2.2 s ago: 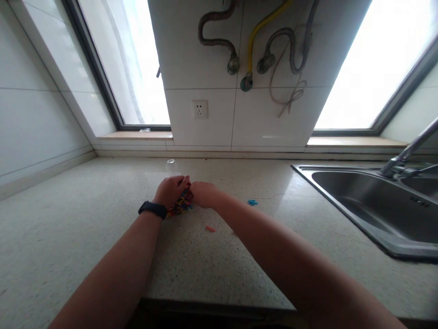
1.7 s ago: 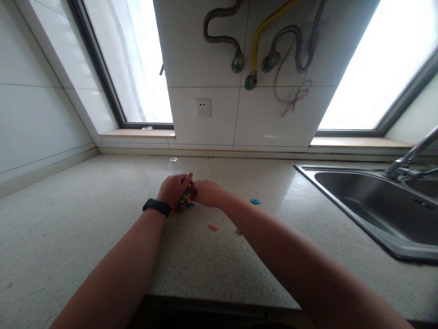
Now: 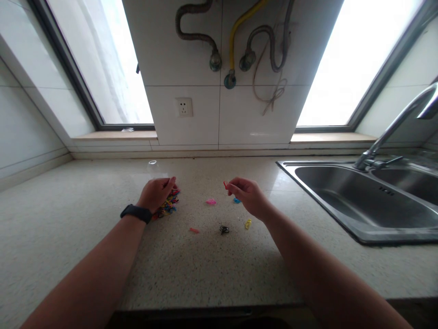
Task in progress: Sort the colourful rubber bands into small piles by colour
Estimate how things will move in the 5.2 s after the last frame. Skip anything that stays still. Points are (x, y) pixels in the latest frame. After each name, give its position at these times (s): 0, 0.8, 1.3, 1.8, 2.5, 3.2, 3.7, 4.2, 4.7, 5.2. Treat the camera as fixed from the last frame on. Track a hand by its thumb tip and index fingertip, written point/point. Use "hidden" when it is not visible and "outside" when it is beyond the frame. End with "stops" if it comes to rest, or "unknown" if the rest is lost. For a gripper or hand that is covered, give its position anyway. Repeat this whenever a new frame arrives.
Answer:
red rubber band: (225, 186) (203, 212) (196, 220) stops
red rubber band: (194, 230) (194, 230) (194, 230) (195, 229) (197, 222) stops
red rubber band: hidden hidden hidden hidden hidden hidden hidden (173, 189) (192, 185) (205, 198)
left hand: (176, 179)/(176, 189) (176, 179)/(177, 189) (177, 178)/(177, 189) (177, 178)/(177, 189) (176, 179)/(176, 189) (175, 181)/(175, 187) (176, 193)/(178, 191) (175, 192)/(174, 191) (190, 187)/(190, 188) (202, 198)/(203, 198)
right hand: (227, 186)/(228, 192) (205, 213)/(210, 214) (201, 219)/(205, 219) (199, 228)/(206, 228) (222, 190)/(225, 197) (248, 174)/(246, 183) (247, 174)/(244, 184) stops

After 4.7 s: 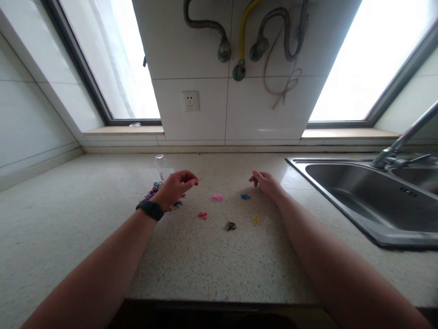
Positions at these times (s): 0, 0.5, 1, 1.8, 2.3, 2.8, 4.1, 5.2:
red rubber band: (198, 180) (212, 193) (213, 198) (212, 200) (210, 202) (204, 214) (203, 215) hidden
left hand: (197, 182)/(197, 183) (210, 193)/(211, 193) (209, 201)/(209, 197) (210, 203)/(208, 198) (206, 206)/(204, 202) (205, 216)/(206, 214) (189, 175)/(190, 178) (178, 172)/(180, 176)
right hand: (253, 171)/(250, 181) (252, 172)/(249, 182) (251, 173)/(249, 183) (250, 174)/(248, 183) (250, 175)/(248, 184) (249, 176)/(248, 184) (249, 177)/(248, 184) (195, 188)/(194, 189)

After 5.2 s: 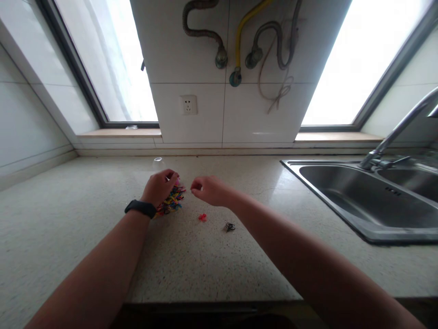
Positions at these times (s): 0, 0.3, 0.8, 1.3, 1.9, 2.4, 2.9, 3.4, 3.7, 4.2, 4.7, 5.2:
black rubber band: hidden hidden (184, 193) (185, 192) (217, 185) (236, 191) (232, 200) (229, 222) stops
left hand: (177, 175)/(178, 179) (177, 175)/(179, 178) (176, 175)/(178, 179) (177, 175)/(178, 179) (180, 177)/(180, 181) (183, 181)/(183, 184) (186, 182)/(185, 187) (187, 184)/(186, 187) (187, 183)/(186, 188) (185, 183)/(184, 187) (185, 194)/(185, 192) (185, 193)/(183, 192)
right hand: (194, 191)/(193, 192) (183, 197)/(184, 196) (186, 195)/(188, 196) (188, 192)/(190, 193) (221, 185)/(219, 189) (242, 191)/(238, 195) (238, 202)/(236, 205) (235, 223)/(233, 223) (243, 218)/(242, 218) (255, 224)/(254, 220) (250, 202)/(253, 205) (251, 191)/(252, 195)

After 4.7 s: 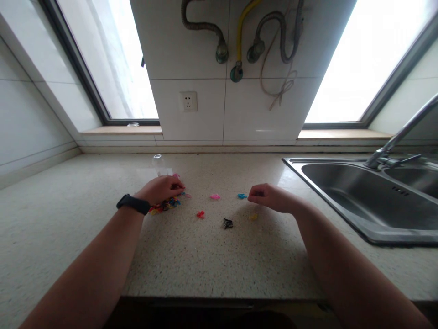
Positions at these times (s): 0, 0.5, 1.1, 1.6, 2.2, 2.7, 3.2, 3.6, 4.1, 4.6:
blue rubber band: hidden (183, 190) (200, 186) (204, 186) (204, 188) (204, 188) (227, 199) (243, 194) stops
left hand: (183, 191)/(184, 189) (183, 190)/(182, 189) (199, 187)/(201, 185) (203, 190)/(202, 185) (204, 191)/(202, 186) (204, 193)/(203, 188) (229, 204)/(229, 198) (243, 197)/(248, 187) (201, 171)/(201, 172) (178, 171)/(178, 178)
right hand: (248, 199)/(252, 203) (250, 188)/(251, 193) (252, 183)/(254, 188) stops

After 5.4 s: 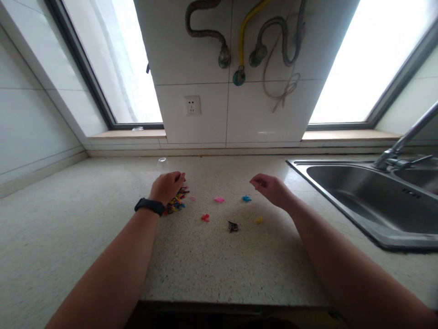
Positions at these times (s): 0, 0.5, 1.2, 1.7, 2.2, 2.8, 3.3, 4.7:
pink rubber band: (193, 199) (193, 199) (196, 197) (243, 181) (248, 176) (247, 177) (245, 181) (220, 200)
left hand: (185, 175)/(184, 183) (187, 176)/(187, 183) (189, 177)/(188, 184) (191, 178)/(190, 186) stops
right hand: (251, 183)/(250, 185) (204, 196)/(203, 195) (198, 198)/(199, 198) (242, 180)/(243, 184) (251, 178)/(252, 180) (250, 179)/(252, 182) (246, 182)/(248, 184) (231, 197)/(229, 198)

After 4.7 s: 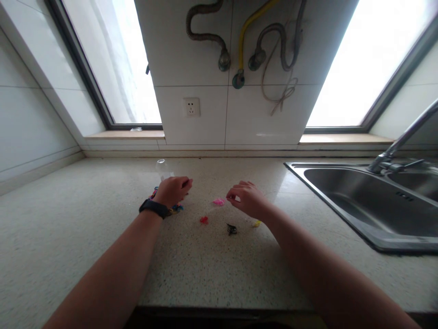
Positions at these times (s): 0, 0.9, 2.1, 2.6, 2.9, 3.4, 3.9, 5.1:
black rubber band: hidden hidden (184, 190) (186, 186) (190, 183) (213, 186) (222, 186) (224, 183)
red rubber band: hidden hidden hidden hidden (189, 185) (211, 188) (219, 188) (238, 177)
left hand: (193, 181)/(189, 189) (184, 187)/(181, 189) (183, 188)/(184, 189) (184, 185)/(185, 185) (189, 183)/(191, 182) (210, 184)/(211, 184) (218, 185)/(219, 184) (221, 187)/(221, 186)
right hand: (230, 199)/(228, 200) (251, 185)/(250, 187) (251, 186)/(250, 188) (250, 186)/(250, 188) (250, 186)/(249, 188) (249, 187)/(249, 189) (237, 188)/(234, 185) (243, 179)/(243, 181)

